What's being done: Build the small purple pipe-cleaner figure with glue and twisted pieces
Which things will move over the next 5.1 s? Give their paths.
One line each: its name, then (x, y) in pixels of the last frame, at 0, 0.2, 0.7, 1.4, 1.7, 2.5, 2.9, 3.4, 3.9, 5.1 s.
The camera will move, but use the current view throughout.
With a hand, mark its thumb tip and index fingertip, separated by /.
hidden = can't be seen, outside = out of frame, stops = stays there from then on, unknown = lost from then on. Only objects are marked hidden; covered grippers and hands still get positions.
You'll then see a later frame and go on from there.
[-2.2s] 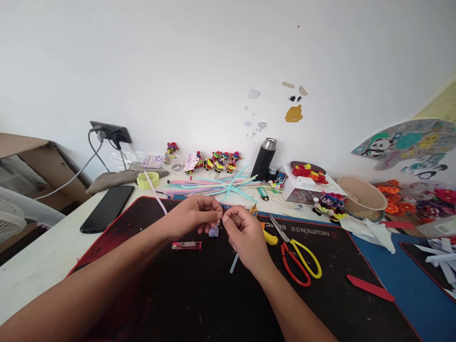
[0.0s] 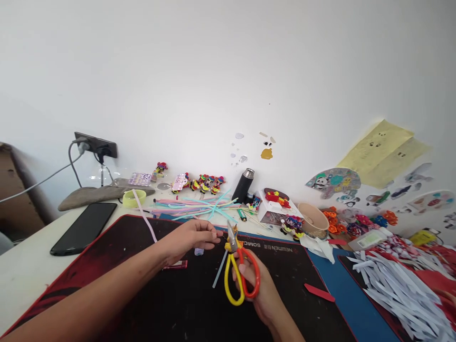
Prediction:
scissors with red and yellow handles: (237, 259) (222, 255) (208, 232) (214, 236) (217, 237) (217, 240) (217, 241) (218, 242) (219, 242) (229, 234)
short black pipe-cleaner piece: (222, 238) (219, 234) (213, 223) (206, 209) (206, 210) (209, 216) (210, 218) (210, 219) (210, 219) (215, 233)
left hand: (221, 235)/(214, 237) (218, 226)/(212, 229) (207, 206)/(201, 210) (208, 206)/(202, 212) (210, 207)/(203, 213) (214, 213)/(204, 219) (214, 216)/(204, 222) (213, 217)/(205, 222) (214, 218)/(205, 222) (220, 234)/(213, 238)
right hand: (238, 260)/(233, 256) (223, 251)/(219, 250) (209, 228)/(207, 233) (217, 236)/(199, 232) (213, 235)/(201, 236) (208, 237)/(200, 239) (208, 236)/(200, 241) (203, 237)/(202, 245) (206, 236)/(206, 248) (215, 229)/(216, 233)

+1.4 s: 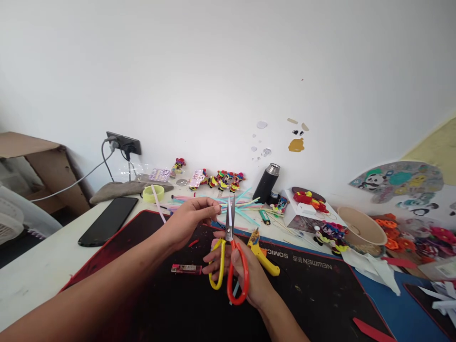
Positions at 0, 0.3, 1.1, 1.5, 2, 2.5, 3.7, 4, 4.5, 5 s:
scissors with red and yellow handles: (229, 249) (233, 250) (233, 253) (234, 254) (235, 255) (236, 255) (249, 246) stops
short black pipe-cleaner piece: (222, 211) (222, 212) (225, 219) (226, 221) (226, 222) (227, 223) (233, 239) (233, 239) (233, 239) (230, 229)
left hand: (224, 208)/(217, 214) (226, 209)/(218, 215) (231, 217)/(220, 222) (231, 220)/(220, 225) (229, 220)/(220, 225) (231, 222)/(221, 226) (238, 242)/(230, 246) (238, 241)/(230, 246) (237, 240)/(229, 244) (233, 230)/(225, 234)
right hand: (234, 246)/(214, 236) (229, 244)/(216, 241) (223, 245)/(215, 245) (223, 244)/(215, 246) (218, 243)/(218, 252) (221, 242)/(222, 256) (232, 236)/(234, 239) (232, 236)/(233, 239) (232, 237)/(235, 241) (233, 236)/(231, 241)

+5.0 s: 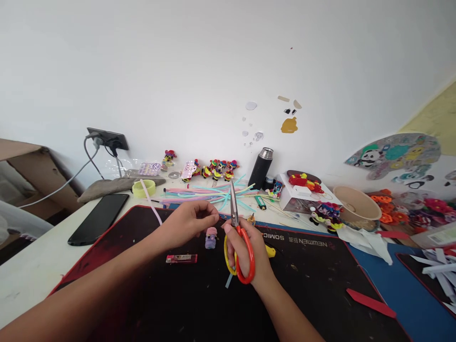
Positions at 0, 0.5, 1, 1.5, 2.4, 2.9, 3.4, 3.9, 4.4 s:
scissors with red and yellow handles: (237, 234) (226, 240) (223, 245) (223, 245) (223, 244) (223, 244) (225, 245) (224, 246) (240, 236)
short black pipe-cleaner piece: (221, 217) (208, 197) (209, 202) (212, 209) (213, 209) (213, 209) (213, 209) (214, 209) (219, 216)
left hand: (223, 217)/(217, 222) (207, 197)/(202, 202) (207, 202)/(206, 208) (207, 209)/(207, 213) (207, 209)/(209, 210) (207, 209)/(208, 211) (207, 210)/(209, 211) (206, 211)/(208, 213) (225, 212)/(215, 219)
right hand: (223, 223)/(223, 229) (221, 230)/(211, 233) (212, 235)/(209, 241) (211, 234)/(208, 242) (210, 234)/(209, 245) (207, 236)/(211, 247) (205, 235)/(212, 248) (211, 231)/(216, 249) (229, 221)/(226, 229)

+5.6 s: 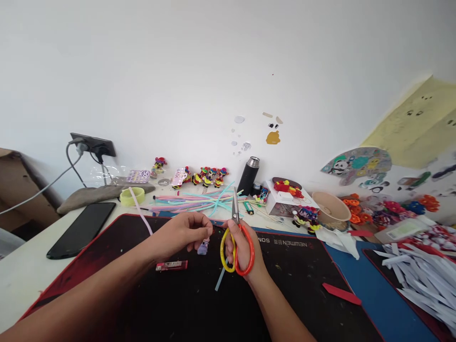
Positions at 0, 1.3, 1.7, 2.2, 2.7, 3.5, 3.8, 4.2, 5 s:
scissors with red and yellow handles: (237, 233) (280, 259) stops
short black pipe-cleaner piece: (213, 229) (213, 237) (204, 229) (208, 235) (210, 236) (213, 230) (213, 229) (211, 231) (211, 233)
left hand: (219, 231)/(210, 235) (218, 240)/(209, 244) (206, 231)/(201, 236) (211, 235)/(205, 239) (213, 237)/(206, 242) (216, 230)/(211, 235) stops
right hand: (230, 217)/(223, 227) (256, 245)/(252, 249) (203, 228)/(206, 234) (207, 233)/(209, 238) (209, 235)/(212, 239) (214, 227)/(216, 234) (213, 228)/(215, 235) (212, 229)/(213, 230) (211, 232)/(211, 238)

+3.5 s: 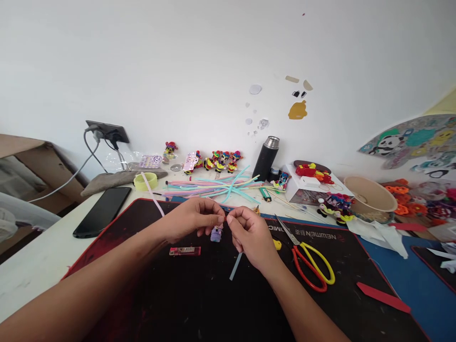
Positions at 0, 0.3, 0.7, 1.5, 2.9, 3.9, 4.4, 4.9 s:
left hand: (229, 219)/(223, 223) (229, 220)/(222, 224) (226, 220)/(219, 225) (228, 218)/(221, 225) (253, 284)/(258, 284) (228, 212)/(219, 223) stops
right hand: (226, 215)/(229, 222) (225, 216)/(228, 223) (225, 218)/(226, 218) (223, 220)/(223, 227) (241, 206)/(241, 213) (225, 220)/(223, 221) stops

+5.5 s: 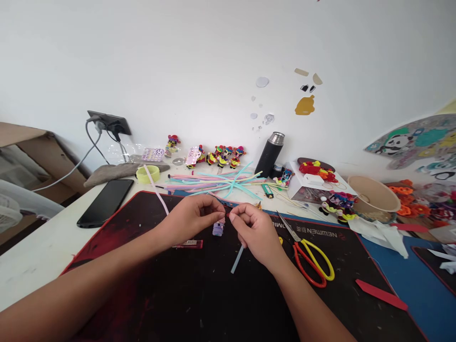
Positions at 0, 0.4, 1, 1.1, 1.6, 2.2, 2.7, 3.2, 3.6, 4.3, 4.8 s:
left hand: (226, 214)/(223, 217) (226, 217)/(229, 217) (224, 217)/(228, 219) (224, 217)/(228, 219) (223, 218)/(226, 218) (221, 218)/(226, 219) (224, 217)/(229, 219) (229, 217)/(223, 221) (230, 221)/(222, 224) (229, 217)/(220, 225) (227, 218)/(217, 227)

